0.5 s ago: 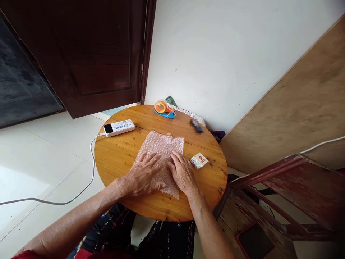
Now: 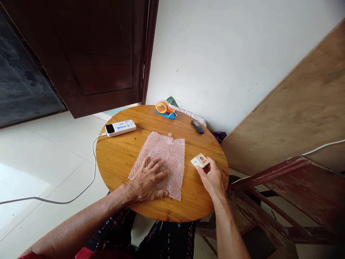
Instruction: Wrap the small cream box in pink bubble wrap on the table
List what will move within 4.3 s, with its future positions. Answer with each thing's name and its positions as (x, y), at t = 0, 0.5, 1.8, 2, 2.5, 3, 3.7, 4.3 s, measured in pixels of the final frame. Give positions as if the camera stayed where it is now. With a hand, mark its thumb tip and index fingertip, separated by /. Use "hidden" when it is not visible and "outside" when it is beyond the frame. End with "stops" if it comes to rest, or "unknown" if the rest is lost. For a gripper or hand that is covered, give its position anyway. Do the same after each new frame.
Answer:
small cream box: (200, 162) (168, 156) (164, 159) (165, 160) (164, 162) (165, 166) (165, 166) hidden
pink bubble wrap sheet: (160, 165) (162, 165) (164, 155) (166, 153) (165, 154) (169, 159) (166, 157) (164, 152)
left hand: (168, 196)/(170, 172) (154, 172)/(156, 162) (154, 170)/(155, 174) (159, 157)/(159, 159) (163, 157)/(160, 158) (161, 161)/(159, 162) (160, 160)/(160, 161) (160, 159)/(160, 158)
right hand: (199, 164)/(206, 155) (168, 162)/(171, 150) (168, 175)/(169, 158) (170, 165)/(170, 165) (170, 158)/(171, 162) (169, 163)/(172, 167) (171, 171)/(170, 171) (167, 171)/(165, 165)

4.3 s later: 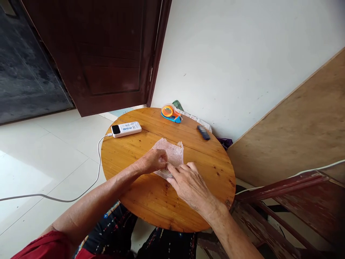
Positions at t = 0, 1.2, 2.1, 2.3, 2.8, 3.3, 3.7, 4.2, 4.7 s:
pink bubble wrap sheet: (169, 157) (165, 156) (179, 166) (178, 165) (178, 164) (175, 161) (174, 161) stops
left hand: (164, 164)/(165, 163) (153, 160)/(149, 151) (166, 172)/(165, 174) (168, 173)/(167, 170) (168, 176)/(172, 170) (169, 175)/(171, 170) (171, 177)/(172, 170) (171, 179)/(177, 162) (169, 171)/(173, 158)
right hand: (171, 177)/(169, 171) (165, 174)/(164, 172) (189, 178)/(193, 169) (185, 180)/(194, 169) (181, 173)/(187, 162) (178, 167)/(185, 160) (176, 164)/(183, 159) (179, 167)/(176, 159) (177, 175)/(174, 155)

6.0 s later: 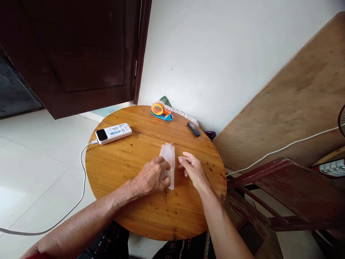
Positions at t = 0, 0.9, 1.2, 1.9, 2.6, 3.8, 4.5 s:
small cream box: hidden hidden hidden hidden (167, 177) (163, 169) (161, 169)
pink bubble wrap sheet: (168, 164) (171, 161) (171, 169) (168, 177) (167, 173) (162, 169) (160, 168)
left hand: (165, 177)/(169, 170) (164, 177)/(169, 170) (163, 174)/(161, 161) (165, 177)/(164, 175) (169, 176)/(165, 153) (159, 174)/(162, 165) (161, 174)/(162, 165)
right hand: (179, 158)/(181, 152) (173, 154)/(174, 155) (174, 170)/(171, 169) (171, 176)/(170, 175) (173, 159)/(170, 163) (167, 158)/(166, 163) (166, 174)/(162, 165)

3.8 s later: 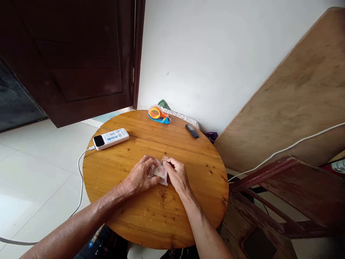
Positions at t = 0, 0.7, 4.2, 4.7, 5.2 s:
pink bubble wrap sheet: (159, 172) (157, 171) (161, 166) stops
left hand: (156, 178)/(159, 168) (158, 177)/(158, 168) (155, 166)/(154, 161) (158, 168)/(157, 163) (160, 170)/(159, 157)
right hand: (164, 160)/(163, 166) (162, 177)/(158, 168) unknown

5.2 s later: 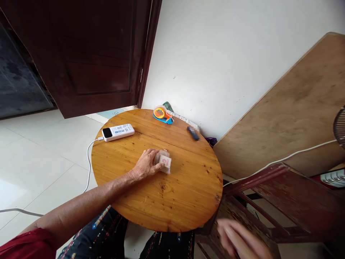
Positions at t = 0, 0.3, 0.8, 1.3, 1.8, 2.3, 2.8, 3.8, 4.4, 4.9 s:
small cream box: (165, 163) (165, 164) (162, 173) (162, 171) (163, 173) (162, 168) (163, 167) (164, 164) (201, 164) (201, 165)
pink bubble wrap sheet: (164, 162) (164, 162) (166, 165) (164, 164) (165, 169) (166, 161) (164, 164) stops
left hand: (162, 165)/(162, 153) (162, 167)/(162, 155) (160, 167)/(161, 158) (161, 157)/(163, 146) (175, 152)/(167, 152) (163, 137)/(158, 139) (157, 137)/(152, 141) (160, 167)/(168, 145) (165, 175)/(173, 151) (160, 177)/(174, 154)
right hand: (215, 204)/(211, 201) (172, 154)/(173, 160) (173, 144)/(175, 146) (175, 145)/(174, 145) (167, 148)/(169, 152) (181, 143)/(180, 148) (183, 144)/(182, 149) (177, 154)/(173, 151) (198, 167)/(197, 157) (174, 171)/(172, 156)

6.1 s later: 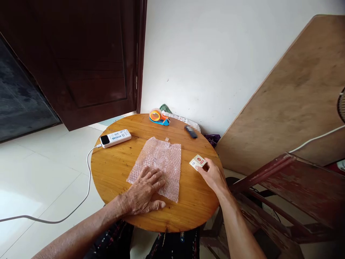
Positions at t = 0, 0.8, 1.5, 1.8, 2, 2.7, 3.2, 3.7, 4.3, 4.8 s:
small cream box: (198, 163) (161, 165) (161, 165) (161, 165) (161, 165) (163, 162) (163, 165) (164, 164) hidden hidden
pink bubble wrap sheet: (158, 168) (157, 170) (159, 169) (159, 169) (159, 169) (164, 158) (164, 159) (165, 160) (161, 157) (160, 155)
left hand: (167, 208)/(168, 182) (156, 194)/(156, 188) (148, 190)/(150, 191) (145, 190)/(146, 192) (147, 185)/(148, 189) (157, 158)/(161, 152) (161, 162)/(160, 163) (161, 162)/(160, 161) (147, 156)/(153, 150) (146, 159)/(142, 154)
right hand: (198, 165)/(203, 156) (165, 171)/(164, 159) (163, 172)/(163, 159) (164, 171)/(163, 159) (163, 171)/(163, 160) (167, 161)/(165, 157) (166, 160)/(166, 158) (174, 156)/(172, 156) (161, 170)/(157, 165) (160, 169)/(157, 165)

